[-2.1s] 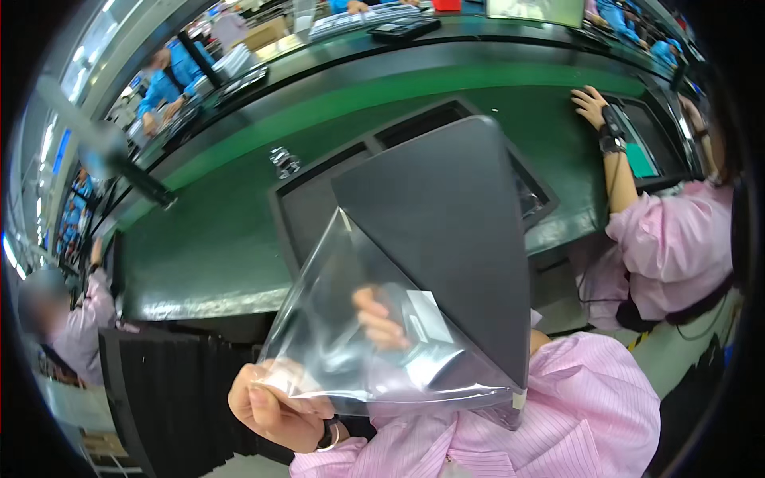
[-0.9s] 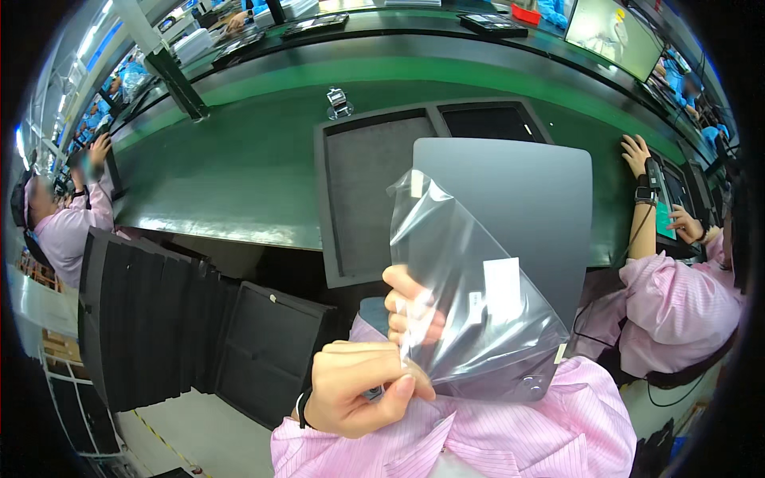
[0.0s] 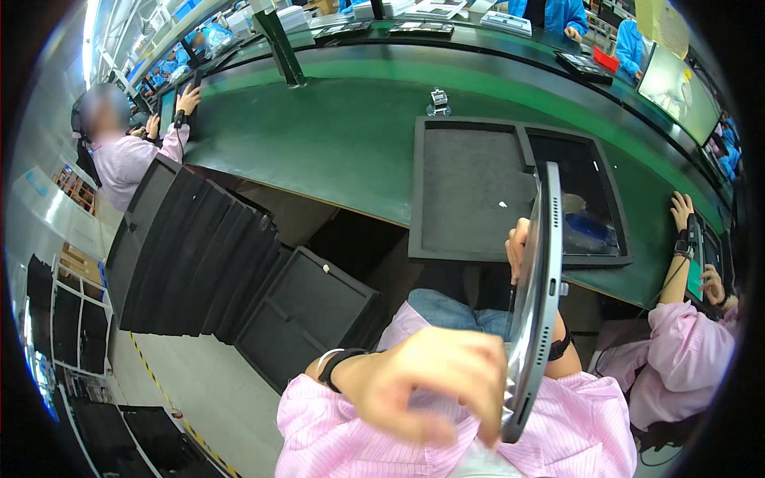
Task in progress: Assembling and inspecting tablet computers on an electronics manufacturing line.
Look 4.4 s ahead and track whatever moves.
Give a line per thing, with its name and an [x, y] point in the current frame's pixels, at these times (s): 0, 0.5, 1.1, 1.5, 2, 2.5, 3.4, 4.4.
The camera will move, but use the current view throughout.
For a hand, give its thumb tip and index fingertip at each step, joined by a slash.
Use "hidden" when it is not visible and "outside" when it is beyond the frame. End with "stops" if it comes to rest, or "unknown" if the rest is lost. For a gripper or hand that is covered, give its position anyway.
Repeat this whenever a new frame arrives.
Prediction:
gray tablet with clear protective film: [535, 299] [522, 324] [529, 337] [535, 264] [521, 239] [438, 198] [445, 238] [489, 230]
left hand: [467, 439]/[475, 425] [520, 199]/[546, 224] [564, 186]/[559, 214] [508, 275]/[493, 247] [454, 225]/[466, 226] [305, 166]/[368, 163] [324, 114]/[362, 149] [403, 79]/[422, 109]
right hand: [542, 222]/[514, 250] [534, 238]/[500, 257] [558, 251]/[498, 259] [542, 275]/[587, 269] [541, 259]/[588, 255] [516, 249]/[510, 220] [554, 180]/[551, 181] [550, 155]/[549, 167]

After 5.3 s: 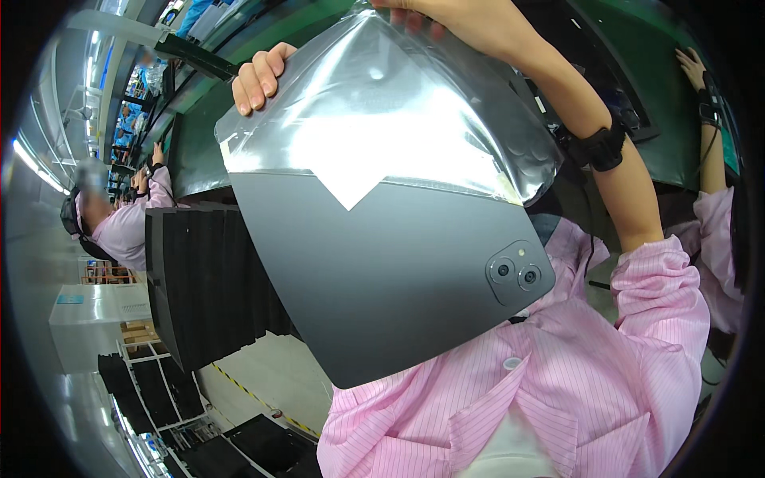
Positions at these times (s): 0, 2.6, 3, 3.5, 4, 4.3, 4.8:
gray tablet with clear protective film: [382, 221] [375, 207] [328, 209] [347, 220] [372, 247] [374, 249] [379, 219]
left hand: [241, 119]/[247, 116] [246, 82]/[281, 124] [221, 152]/[245, 149] [215, 186]/[228, 184] [275, 205]/[281, 196] [281, 213]/[286, 204] [266, 208]/[271, 198]
right hand: outside/[391, 8] outside/[496, 5] [460, 354]/[464, 345] [511, 219]/[546, 195] [520, 218]/[464, 178] [527, 210]/[469, 185] [483, 221]/[450, 147]

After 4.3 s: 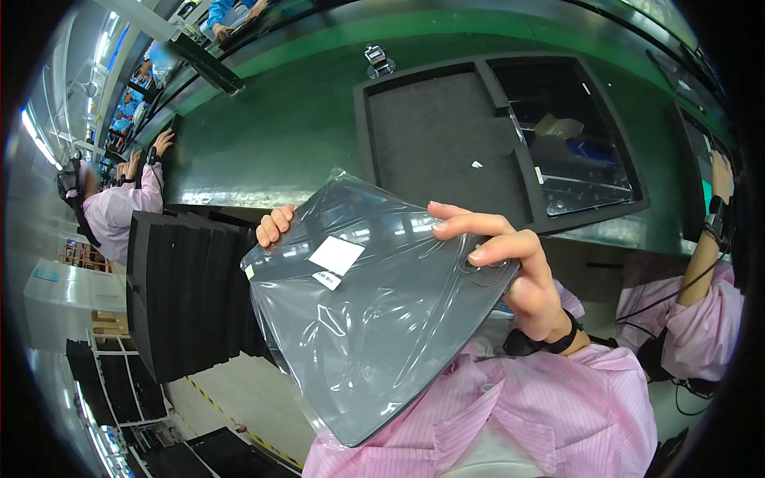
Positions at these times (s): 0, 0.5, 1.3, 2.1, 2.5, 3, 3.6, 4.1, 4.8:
gray tablet with clear protective film: [368, 299] [378, 281] [412, 220] [420, 227] [471, 213] [515, 187] [505, 181] [502, 213] [475, 244]
black two-compartment foam tray: hidden hidden [285, 311] [283, 323] [257, 243] [304, 143] [275, 137] [276, 143] [276, 143]
left hand: [273, 245]/[280, 237] [260, 239]/[267, 231] [277, 330]/[263, 333] [280, 402]/[280, 408] [252, 383]/[260, 375] [267, 276]/[270, 264] [284, 242]/[261, 249] [419, 264]/[427, 223] [389, 256]/[392, 229]
right hand: [520, 286]/[472, 261] [478, 291]/[458, 222] [498, 128]/[477, 129] [508, 144]/[487, 136] [541, 129]/[520, 122] [594, 146]/[581, 128] [588, 139]/[576, 130] [590, 155]/[572, 142] [570, 151]/[538, 133]

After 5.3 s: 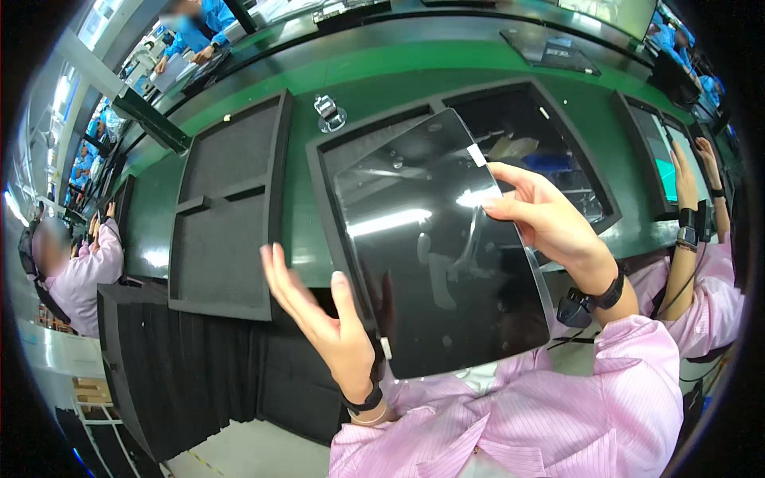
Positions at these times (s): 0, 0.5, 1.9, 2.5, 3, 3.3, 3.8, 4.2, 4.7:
gray tablet with clear protective film: [440, 245] [407, 198] [397, 204] stops
gray tablet with clear protective film: [532, 149] [532, 149] [532, 149] [532, 149] [532, 149] [532, 149] [532, 149] [532, 149] [515, 153]
Acer tablet with lit screen: [551, 51] [551, 51] [516, 43] [511, 21] [253, 57] [206, 151] [229, 150] stops
left hand: [337, 277]/[293, 248] [354, 268]/[333, 236] [354, 271]/[346, 247] [362, 267]/[354, 241] [358, 264]/[353, 242] [365, 262]/[361, 241] [365, 266]/[364, 245] [349, 269]/[345, 253] [497, 258]/[498, 239]
right hand: [486, 201]/[473, 174] [441, 155]/[454, 150] [476, 62]/[495, 51] [527, 15]/[526, 15] [333, 18]/[303, 18] [247, 104]/[227, 108] [274, 106]/[263, 81] [504, 131]/[495, 112] [536, 196]/[536, 164]

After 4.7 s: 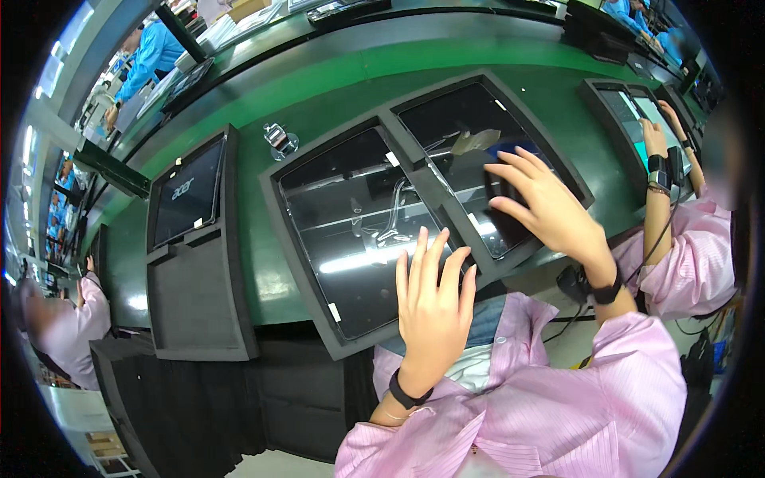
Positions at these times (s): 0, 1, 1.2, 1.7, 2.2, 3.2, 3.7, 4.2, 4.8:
gray tablet with clear protective film: [478, 155] [494, 157] [516, 99] [495, 242] [505, 181] [479, 221] [466, 231] [461, 231] [468, 224]
left hand: [470, 273]/[469, 254] [478, 276]/[466, 245] [479, 277]/[467, 246] [319, 302]/[424, 272] [491, 348]/[486, 316] [460, 364]/[478, 284] [439, 385]/[458, 304] [430, 391]/[448, 311] [462, 348]/[410, 279]
right hand: [505, 201]/[502, 166] [469, 155]/[440, 102] [536, 119]/[523, 76] [612, 221]/[627, 212] [581, 159]/[571, 137] [531, 175]/[517, 170] [526, 180]/[510, 174] [524, 181]/[507, 174] [523, 175]/[507, 168]

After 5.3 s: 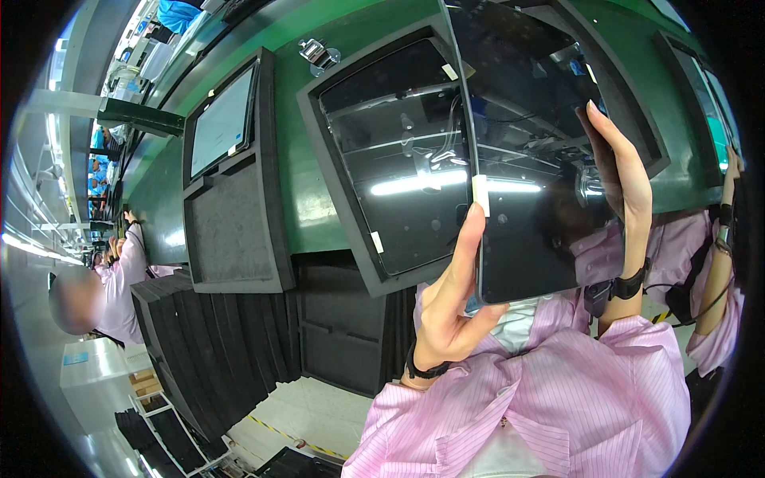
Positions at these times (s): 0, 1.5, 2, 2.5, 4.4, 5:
gray tablet with clear protective film: [534, 155] [548, 231] [520, 270] [499, 326] [667, 253] [631, 276]
left hand: [513, 305]/[462, 220] [484, 287]/[486, 269] [327, 204]/[367, 238] [249, 471]/[351, 448] [431, 339]/[459, 365] [317, 451]/[383, 458]
right hand: [597, 111]/[579, 102] [642, 201]/[617, 170] [611, 248]/[602, 180] [624, 206]/[587, 180] [583, 105]/[609, 202] [551, 185]/[552, 248]

